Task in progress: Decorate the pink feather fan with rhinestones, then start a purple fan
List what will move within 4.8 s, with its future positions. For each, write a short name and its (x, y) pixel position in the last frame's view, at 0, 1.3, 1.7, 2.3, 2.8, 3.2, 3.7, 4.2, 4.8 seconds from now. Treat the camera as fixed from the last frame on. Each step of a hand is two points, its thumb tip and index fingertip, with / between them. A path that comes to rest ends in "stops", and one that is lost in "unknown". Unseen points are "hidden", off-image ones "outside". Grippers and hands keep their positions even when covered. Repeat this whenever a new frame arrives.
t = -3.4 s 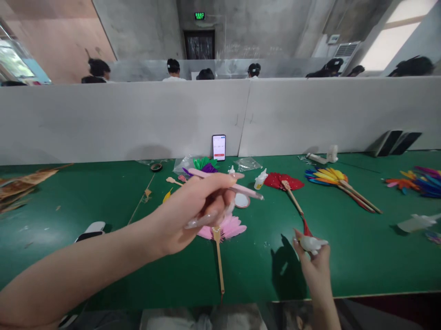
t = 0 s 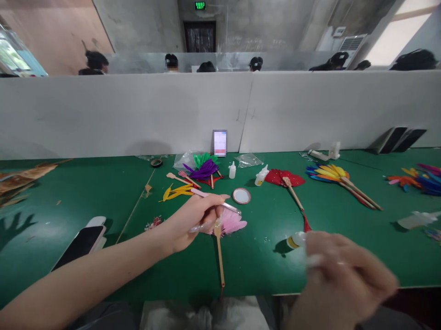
pink tweezers: (216, 202) hidden hidden hidden hidden hidden hidden (224, 211) (223, 208)
left hand: (225, 197)/(217, 221) (233, 210)/(225, 222) (234, 211)/(222, 220) (232, 212)/(222, 221) (233, 211)/(222, 221) (233, 211)/(222, 220) (233, 211)/(222, 220) (233, 210)/(222, 220) (230, 206)/(221, 217)

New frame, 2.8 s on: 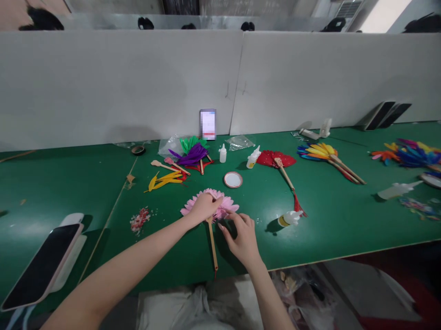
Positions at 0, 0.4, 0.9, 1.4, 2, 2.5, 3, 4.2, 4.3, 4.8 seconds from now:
pink tweezers: hidden hidden hidden (214, 198) (213, 195) (209, 195) (195, 238) (172, 292) (174, 320) (162, 286)
left hand: (223, 197)/(212, 208) (223, 197)/(213, 208) (223, 197)/(212, 208) (223, 196)/(212, 207) (219, 192)/(211, 204) (220, 193)/(208, 210) (203, 231)/(196, 256) (175, 286)/(181, 314) (180, 318)/outside (173, 288)/(169, 315)
right hand: (224, 227)/(225, 219) (223, 227)/(224, 219) (225, 227)/(226, 222) (225, 226)/(227, 221) (229, 225)/(230, 222) (227, 224)/(232, 207) (214, 249)/(212, 253) (206, 289)/(205, 302) (208, 313)/outside (228, 304)/(230, 301)

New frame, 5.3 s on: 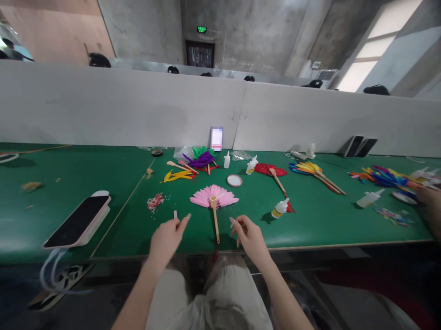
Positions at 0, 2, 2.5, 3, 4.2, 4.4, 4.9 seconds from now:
pink feather fan: (214, 203) (277, 170) stops
pink-tipped wooden fan handle with red tassel: (189, 168) (189, 168) (189, 168) (189, 168) (200, 174) (203, 177) (195, 187)
left hand: (192, 218)/(183, 238) (290, 180)/(283, 183) (235, 172)/(231, 178) (175, 172)/(175, 172) (203, 175)/(209, 172) (203, 175)/(211, 167) (192, 165)/(188, 158)

